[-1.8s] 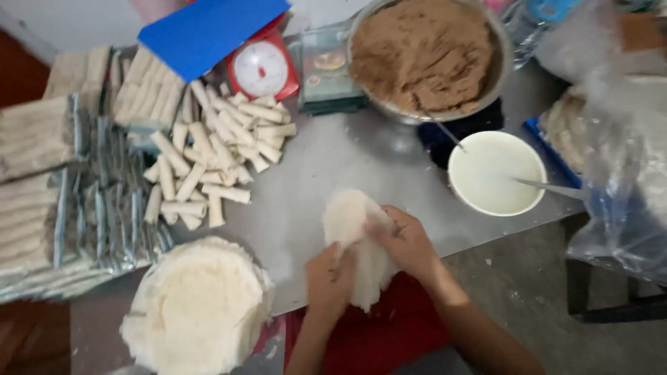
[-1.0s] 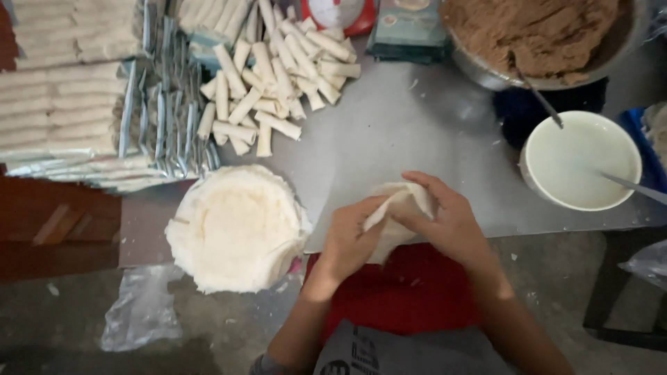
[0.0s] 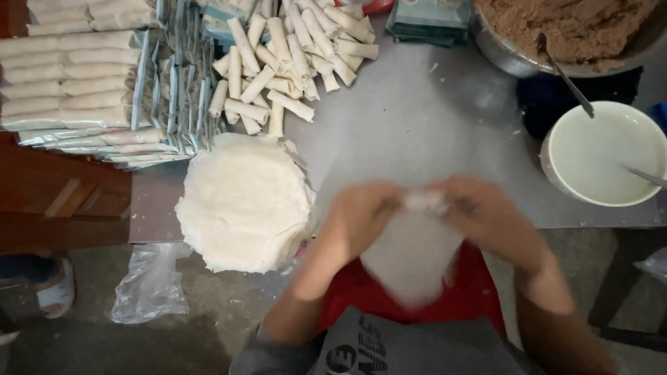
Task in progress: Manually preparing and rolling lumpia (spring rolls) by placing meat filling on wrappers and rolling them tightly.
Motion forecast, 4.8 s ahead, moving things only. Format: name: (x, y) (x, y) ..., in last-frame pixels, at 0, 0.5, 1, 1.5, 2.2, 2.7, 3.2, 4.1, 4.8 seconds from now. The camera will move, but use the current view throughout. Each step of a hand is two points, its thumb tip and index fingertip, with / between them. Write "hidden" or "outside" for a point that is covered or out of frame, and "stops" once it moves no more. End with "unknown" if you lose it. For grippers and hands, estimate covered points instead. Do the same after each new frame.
thin round lumpia wrapper: (415, 248) (415, 174) (414, 182) (413, 181) (409, 181) (405, 187) (400, 187) (409, 179) (421, 179)
left hand: (395, 204)/(404, 200) (403, 203)/(407, 198) (413, 215)/(404, 214) (413, 215)/(406, 209) (403, 210)/(400, 206) (400, 216)/(384, 216) (396, 212)/(381, 215) (397, 208)/(383, 216) (401, 196)/(394, 209)
right hand: (434, 211)/(420, 197) (488, 211)/(485, 189) (414, 162)/(410, 142) (424, 130)/(419, 118) (417, 199)/(404, 187) (400, 166)/(394, 145) (408, 168)/(400, 149) (418, 164)/(408, 150) (428, 151)/(421, 130)

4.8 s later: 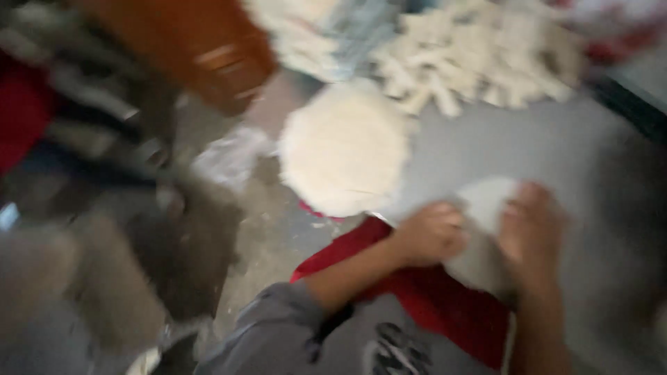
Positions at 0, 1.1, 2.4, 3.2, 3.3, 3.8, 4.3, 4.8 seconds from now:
thin round lumpia wrapper: (490, 231) (486, 222) (486, 222) (493, 202) (490, 205) (500, 210) (507, 202) (507, 200)
metal filling spoon: hidden hidden (521, 240) outside stops
left hand: (464, 234)/(449, 241) (467, 256)/(474, 195) (466, 264)/(468, 196) (495, 216)/(492, 217) (491, 221)/(489, 222) (457, 212)/(466, 210) (476, 221)/(496, 213) (488, 208)/(490, 202)
right hand: (513, 211)/(519, 189) outside (555, 261)/(541, 245) (530, 236)/(521, 224) (508, 237)/(501, 229) (521, 251)/(515, 239) (505, 238)/(502, 222) (519, 218)/(514, 211)

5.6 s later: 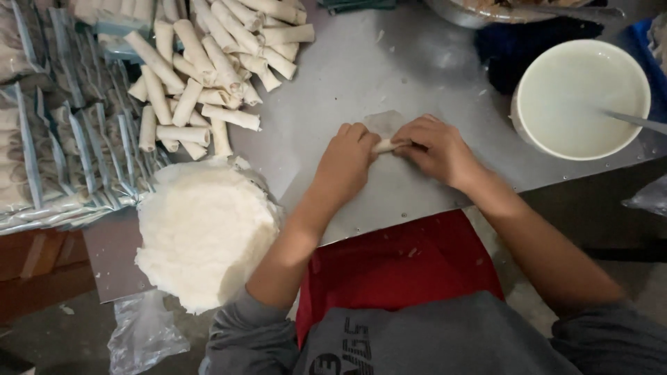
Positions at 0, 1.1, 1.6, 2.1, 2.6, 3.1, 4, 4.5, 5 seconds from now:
thin round lumpia wrapper: (385, 142) (385, 102) (384, 150) hidden hidden hidden hidden hidden hidden
thin round lumpia wrapper: (206, 234) (206, 234) (206, 234) (208, 237) (348, 156) (386, 168) (398, 181) (396, 146) (406, 135)
left hand: (374, 149)/(374, 139) (371, 115)/(374, 91) (377, 154)/(384, 142) (263, 195)/(216, 171) (365, 192)/(363, 161) (408, 201)/(393, 165) (363, 144)/(386, 138) (395, 206)/(401, 171) (409, 246)/(419, 196)
right hand: (393, 145)/(393, 141) (396, 99)/(393, 95) (391, 148)/(397, 132) (394, 136)/(392, 135) (430, 126)/(428, 125) (434, 133)/(432, 129) (431, 152)/(425, 147) (467, 179)/(465, 153) (395, 114)/(388, 87)

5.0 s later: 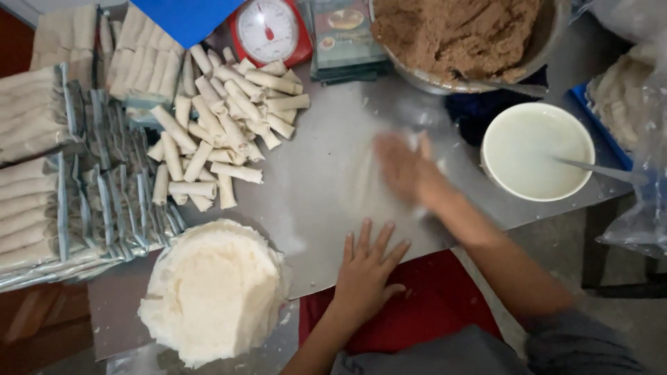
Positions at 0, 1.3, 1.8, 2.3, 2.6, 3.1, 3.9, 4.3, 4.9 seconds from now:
thin round lumpia wrapper: (394, 185) (380, 219) (380, 219) (380, 219) (380, 219) (380, 219) (374, 213) (381, 213) (385, 214)
metal filling spoon: (505, 85) (515, 58) (512, 32) (463, 100) (409, 223) (443, 162) (502, 79) stops
left hand: (405, 290)/(409, 241) (377, 254)/(370, 253) (374, 249)/(358, 228) (397, 259)/(353, 218) (400, 264)/(352, 215) (402, 269)/(354, 221) (395, 236)/(393, 233) (383, 244)/(387, 234) (361, 245)/(361, 237)
right hand: (382, 168)/(375, 146) (556, 75)/(529, 59) (560, 54)/(541, 43) (520, 97)/(491, 102) (444, 215)/(437, 217) (481, 150)/(471, 154) (388, 195)/(370, 193) (397, 242)/(391, 238) (416, 228)/(411, 220)

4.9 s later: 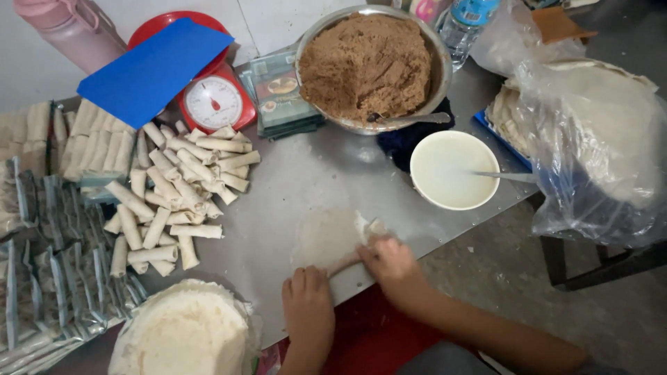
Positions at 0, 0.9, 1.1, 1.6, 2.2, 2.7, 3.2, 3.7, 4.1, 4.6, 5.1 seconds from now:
thin round lumpia wrapper: (339, 248) (330, 242) (331, 242) (345, 243) (347, 261) (347, 256) (335, 266) (331, 266) (329, 267) (326, 267) (322, 270)
left hand: (323, 282)/(322, 275) (342, 278)/(348, 258) (342, 275)/(346, 260) (351, 278)/(356, 259) (337, 290)/(355, 281) (332, 281)/(344, 272) (333, 293)/(344, 284) (337, 298)/(345, 284) (346, 295)/(346, 281) stops
right hand: (369, 255)/(363, 249) (364, 261)/(349, 259) (369, 258)/(357, 255) (531, 289)/(521, 274) outside outside (458, 248)/(456, 214) (415, 213)/(418, 192) (317, 220)/(319, 220) (333, 237)/(324, 220) (338, 260)/(326, 241)

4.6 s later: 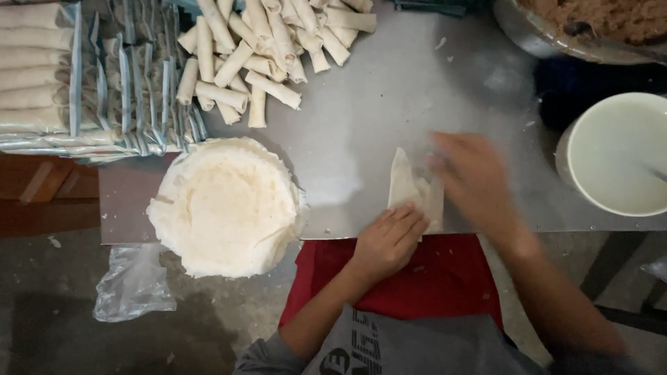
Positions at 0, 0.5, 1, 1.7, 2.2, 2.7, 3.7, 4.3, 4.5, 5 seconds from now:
thin round lumpia wrapper: (416, 194) (410, 195) (414, 190) (409, 190) (417, 192) (419, 182) (420, 170) (435, 146) (420, 154) (400, 164)
left hand: (420, 232)/(427, 221) (421, 231)/(426, 221) (420, 232)/(424, 219) (420, 232)/(425, 222) (397, 214)/(395, 212) (409, 191)/(411, 190) (422, 187)/(416, 148) (403, 158)/(423, 134) (416, 138)/(420, 141) (397, 174)/(394, 149)
right hand: (439, 164)/(440, 140) (428, 191)/(425, 164) (421, 160)/(406, 136) (411, 196)/(392, 175) (440, 226)/(427, 219) (433, 201)/(430, 196) (428, 179)/(428, 174) (454, 136)/(444, 140) (428, 160)/(425, 144) (402, 171)/(410, 139)

